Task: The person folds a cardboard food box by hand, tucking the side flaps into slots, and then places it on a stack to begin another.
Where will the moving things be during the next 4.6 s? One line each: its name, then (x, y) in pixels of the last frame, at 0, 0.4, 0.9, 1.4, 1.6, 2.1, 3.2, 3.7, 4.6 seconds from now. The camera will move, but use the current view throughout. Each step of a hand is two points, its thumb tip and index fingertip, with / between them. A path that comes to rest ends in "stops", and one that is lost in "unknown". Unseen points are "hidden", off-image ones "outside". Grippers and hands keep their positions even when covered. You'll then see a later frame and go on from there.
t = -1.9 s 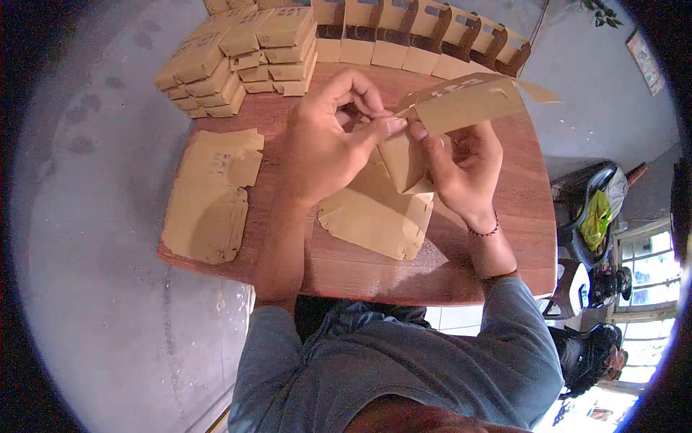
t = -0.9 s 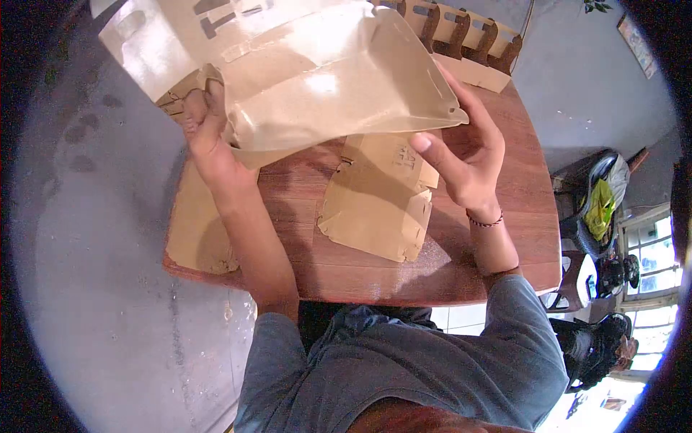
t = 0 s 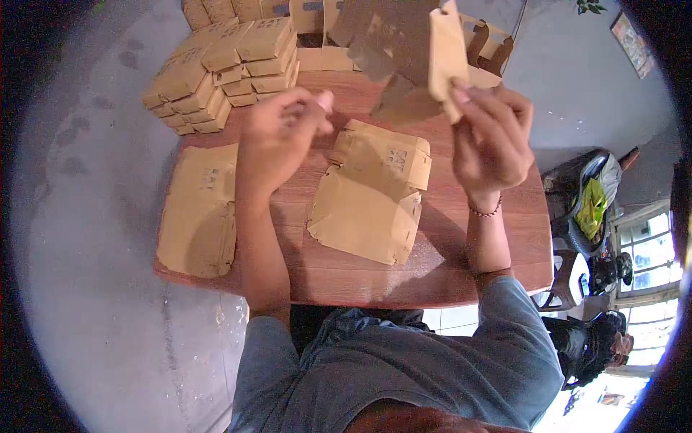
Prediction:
brown cardboard food box: (411, 54) (360, 87) (372, 80) (370, 83) (365, 76) (380, 82) (318, 94) (336, 95) (375, 133)
left hand: (337, 118)/(330, 135) (361, 107)/(361, 97) (376, 122)/(372, 112) (375, 123)/(371, 116) (377, 126)/(374, 117) (379, 133)/(384, 119) (380, 133)/(373, 99) (384, 120)/(379, 98) (375, 139)/(380, 131)
right hand: (459, 108)/(460, 89) (397, 157)/(384, 135) (389, 144)/(403, 140) (388, 142)/(403, 139) (390, 144)/(401, 138) (382, 144)/(423, 83) (387, 122)/(377, 140) (401, 124)/(394, 145) (417, 104)/(419, 92)

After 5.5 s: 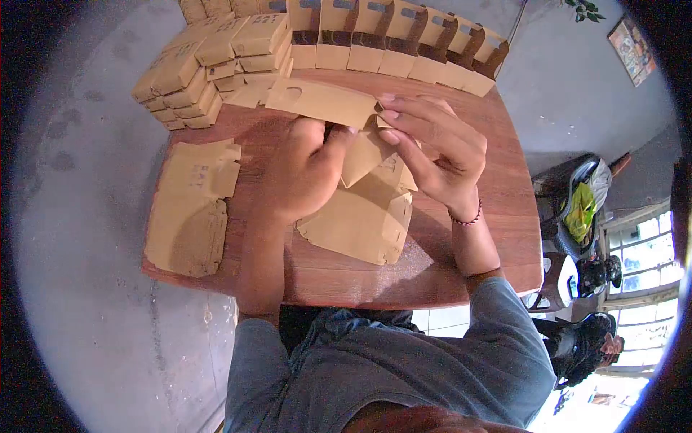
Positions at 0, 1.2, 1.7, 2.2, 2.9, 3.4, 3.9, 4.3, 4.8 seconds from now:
brown cardboard food box: (351, 119) (338, 110) (349, 104) (361, 119) (339, 118) (345, 121) (346, 106) (378, 116) (384, 136)
left hand: (349, 121)/(348, 112) (368, 129)/(367, 117) (377, 153)/(372, 119) (372, 157)/(360, 105) (371, 158)/(367, 129) (371, 141)/(373, 127) (369, 145)/(367, 132) (384, 157)/(384, 148) (363, 120)/(354, 103)
right hand: (387, 136)/(387, 117) (377, 141)/(389, 100) (390, 150)/(406, 150) (393, 158)/(405, 163) (377, 165)/(404, 166) (382, 168)/(407, 177) (388, 165)/(414, 170) (379, 140)/(406, 118) (412, 120)/(424, 122)

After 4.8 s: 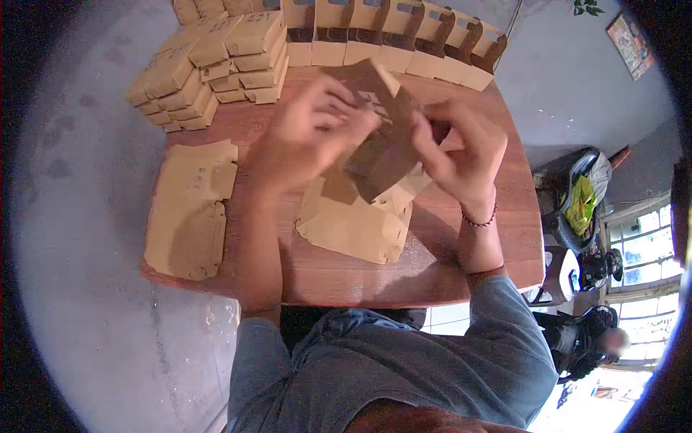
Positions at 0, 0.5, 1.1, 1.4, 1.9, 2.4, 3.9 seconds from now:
brown cardboard food box: (384, 135) (360, 165) (365, 156) (367, 159) (365, 161) (375, 156) (370, 163)
left hand: (362, 119)/(352, 101) (333, 73)/(333, 86) (365, 118)/(364, 104) (366, 124)/(365, 110) (365, 129)/(360, 102) (370, 125)/(372, 95) (370, 127)/(364, 94)
right hand: (413, 118)/(425, 120) (391, 166)/(406, 158) (390, 127)/(396, 132) (393, 127)/(402, 131) (390, 129)/(398, 127) (395, 130)/(405, 132) (389, 138)/(404, 119)

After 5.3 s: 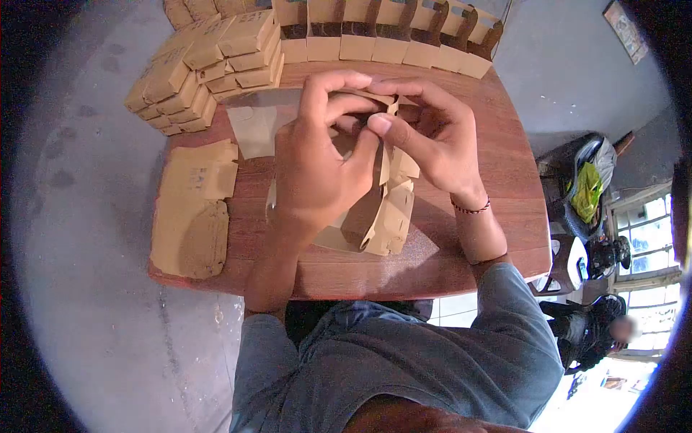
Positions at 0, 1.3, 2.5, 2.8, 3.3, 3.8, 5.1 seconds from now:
brown cardboard food box: (373, 168) (337, 141) (378, 134) (378, 138) (380, 139) (377, 151) (368, 159)
left hand: (376, 122)/(355, 79) (256, 73)/(261, 62) (340, 102)/(341, 96) (353, 110)/(348, 101) (356, 112)/(346, 99) (356, 116)/(346, 114) (364, 114)/(337, 74)
right hand: (375, 124)/(370, 91) (422, 71)/(430, 45) (398, 109)/(396, 114) (379, 118)/(383, 117) (379, 120)/(386, 116) (385, 120)/(382, 115) (368, 118)/(366, 110)

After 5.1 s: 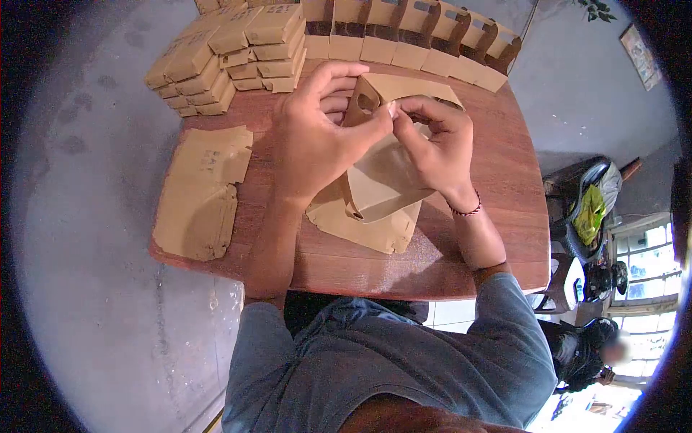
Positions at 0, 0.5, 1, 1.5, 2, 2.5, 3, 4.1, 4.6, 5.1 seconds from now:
brown cardboard food box: (387, 152) (388, 159) (381, 151) (365, 137) (413, 134) (438, 109) (407, 92) (355, 103) (352, 101) (342, 98)
left hand: (388, 109)/(366, 69) (374, 118)/(359, 66) (368, 111)/(364, 69) (308, 77)/(311, 54) (334, 143)/(318, 40) (371, 182)/(359, 63) (292, 109)/(313, 39) (291, 59)/(275, 44) (289, 51)/(279, 32) (289, 52)/(283, 51)
right hand: (391, 113)/(389, 106) (391, 120)/(393, 112) (379, 123)/(381, 107) (417, 132)/(448, 70) (467, 80)/(469, 55) (513, 76)/(519, 54) (475, 119)/(523, 68) (377, 191)/(433, 99) (387, 172)/(422, 92) (378, 158)/(382, 104)

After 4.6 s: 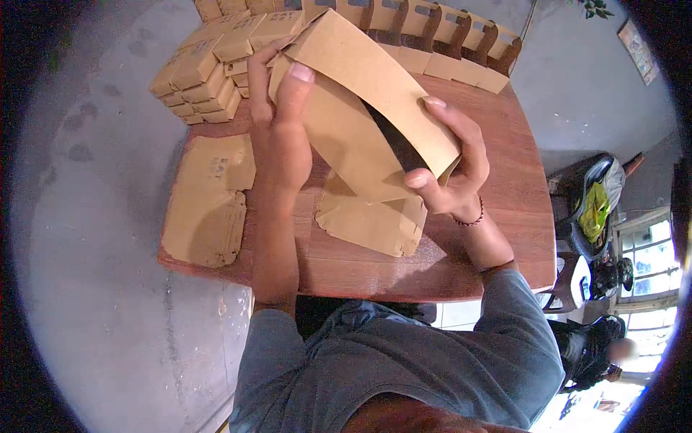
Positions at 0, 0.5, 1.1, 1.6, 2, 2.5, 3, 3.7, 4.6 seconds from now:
brown cardboard food box: (362, 110) (352, 108) (350, 107) (364, 79) (380, 73) (380, 73) (377, 74) (383, 71) (378, 63)
left hand: (301, 63)/(288, 43) (299, 63)/(292, 61) (295, 86)/(300, 62) (353, 92)/(294, 42) (421, 153)/(324, 18) (414, 137)/(374, 30) (413, 137)/(386, 47) (411, 141)/(405, 69) (416, 137)/(381, 30)
right hand: (397, 179)/(428, 101) (388, 165)/(391, 113) (384, 163)/(379, 112) (398, 137)/(404, 95) (423, 115)/(437, 75) (423, 116)/(436, 75) (419, 116)/(433, 75) (414, 123)/(430, 83) (441, 161)/(426, 79)

